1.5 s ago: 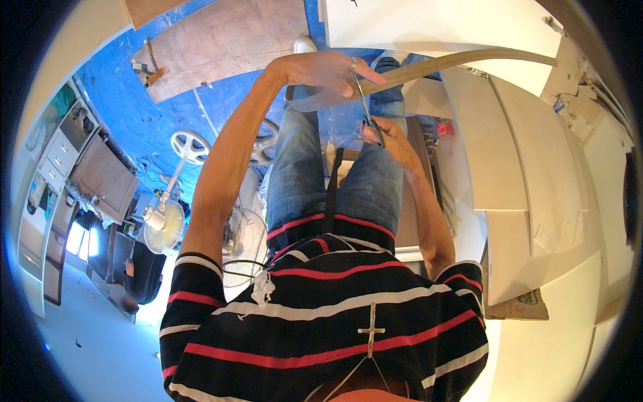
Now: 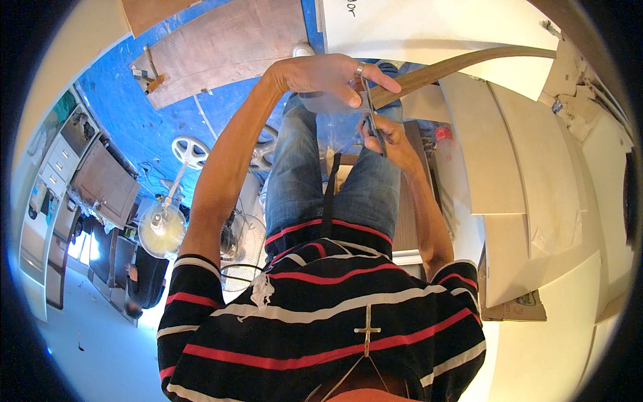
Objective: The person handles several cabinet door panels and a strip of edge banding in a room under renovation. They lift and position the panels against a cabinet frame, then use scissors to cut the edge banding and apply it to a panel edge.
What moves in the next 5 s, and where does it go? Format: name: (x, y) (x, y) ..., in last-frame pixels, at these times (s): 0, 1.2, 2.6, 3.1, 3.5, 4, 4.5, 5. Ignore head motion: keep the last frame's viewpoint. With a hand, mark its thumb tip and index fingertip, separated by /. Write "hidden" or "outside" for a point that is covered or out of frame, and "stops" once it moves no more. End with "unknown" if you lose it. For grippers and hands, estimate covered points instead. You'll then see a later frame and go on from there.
black-handled scissors: (371, 117) (470, 97) (533, 168) (540, 163) (527, 154) (545, 154) (562, 153) (600, 166)
long brown edge banding strip: (457, 62) (506, 65) hidden hidden hidden hidden hidden hidden
cut piece of brown edge banding: hidden hidden (529, 144) (512, 140) (500, 132) (517, 134) (527, 133) (548, 136)
left hand: (361, 113)/(391, 92) (356, 148)/(390, 114) unknown
right hand: (364, 140)/(362, 138) (438, 92)/(443, 90) (522, 149)/(525, 150) (527, 142)/(530, 141) (510, 136)/(514, 137) (530, 139)/(534, 137) (542, 133)/(547, 132) (576, 138)/(581, 131)

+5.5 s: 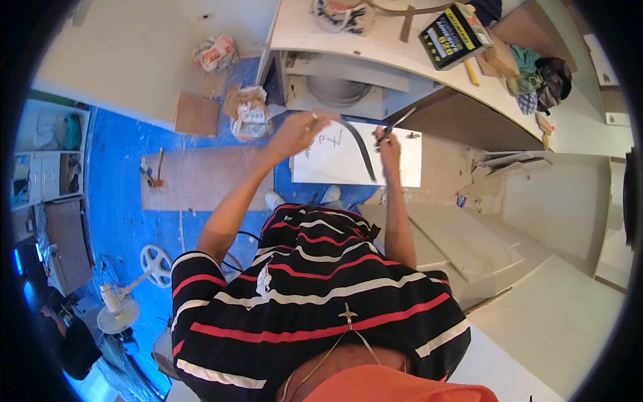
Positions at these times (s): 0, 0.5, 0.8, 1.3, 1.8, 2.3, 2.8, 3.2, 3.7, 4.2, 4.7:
black-handled scissors: (390, 129) (402, 63) (394, 47) (380, 43) (380, 43) hidden hidden hidden hidden hidden hidden
cut piece of brown edge banding: (360, 144) (183, 165) (187, 214) (220, 195) (201, 204) (195, 201) (220, 181) (215, 177) (222, 176) stops
amber glue bottle with black cap: (155, 183) (155, 183) (155, 183) (155, 183) (155, 183) (155, 183) (155, 183) (155, 183) (157, 181) (200, 154) (200, 158)
left hand: (326, 124)/(331, 119) (162, 168)/(171, 159) (173, 212)/(178, 204) (187, 200)/(195, 193) (148, 207)/(153, 203) (156, 196)/(162, 196) (180, 191)/(182, 190) (177, 191)/(172, 193) (158, 177)/(153, 181) (209, 155)/(206, 146) (211, 158)/(208, 147)
right hand: (376, 129)/(374, 136) (394, 63)/(406, 69) (388, 46)/(399, 53) (282, 130)/(278, 117) (267, 193)/(274, 192) (262, 201)/(269, 200) (269, 172)/(272, 171) (264, 163)/(264, 157) (254, 146)/(253, 141) (209, 156)/(205, 149) (206, 156)/(204, 152)

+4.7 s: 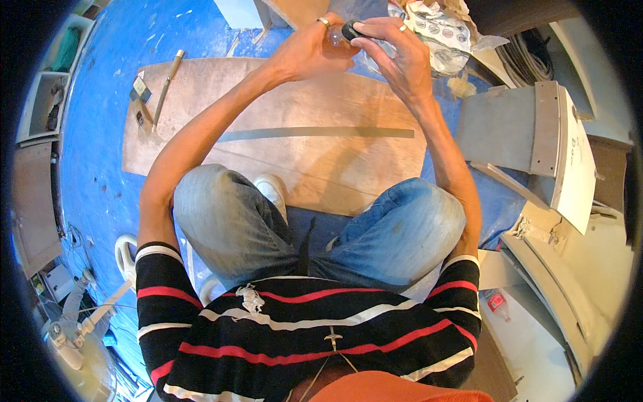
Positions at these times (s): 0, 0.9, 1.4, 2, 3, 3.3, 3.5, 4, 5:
left hand: (349, 62)/(346, 32) (343, 63)/(338, 30) (363, 61)/(342, 32) (366, 57)/(347, 22) (362, 59)/(343, 24) (365, 59)/(346, 21) (359, 58)/(340, 24) (366, 61)/(350, 24) (365, 59)/(352, 20)
right hand: (359, 43)/(361, 27) (348, 50)/(354, 36) (363, 32)/(349, 22) (359, 34)/(343, 22) (368, 31)/(343, 26) (376, 21)/(342, 9) (366, 27)/(341, 14) (374, 18)/(341, 14) (371, 27)/(341, 14)

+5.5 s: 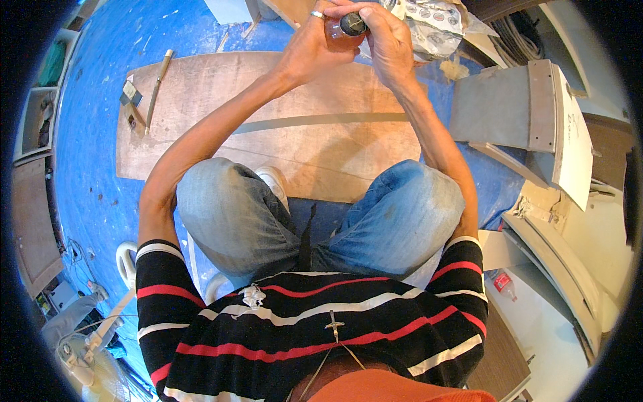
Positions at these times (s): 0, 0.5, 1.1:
right hand: (366, 8)/(337, 10) (358, 16)/(339, 12) (356, 21)/(338, 13)

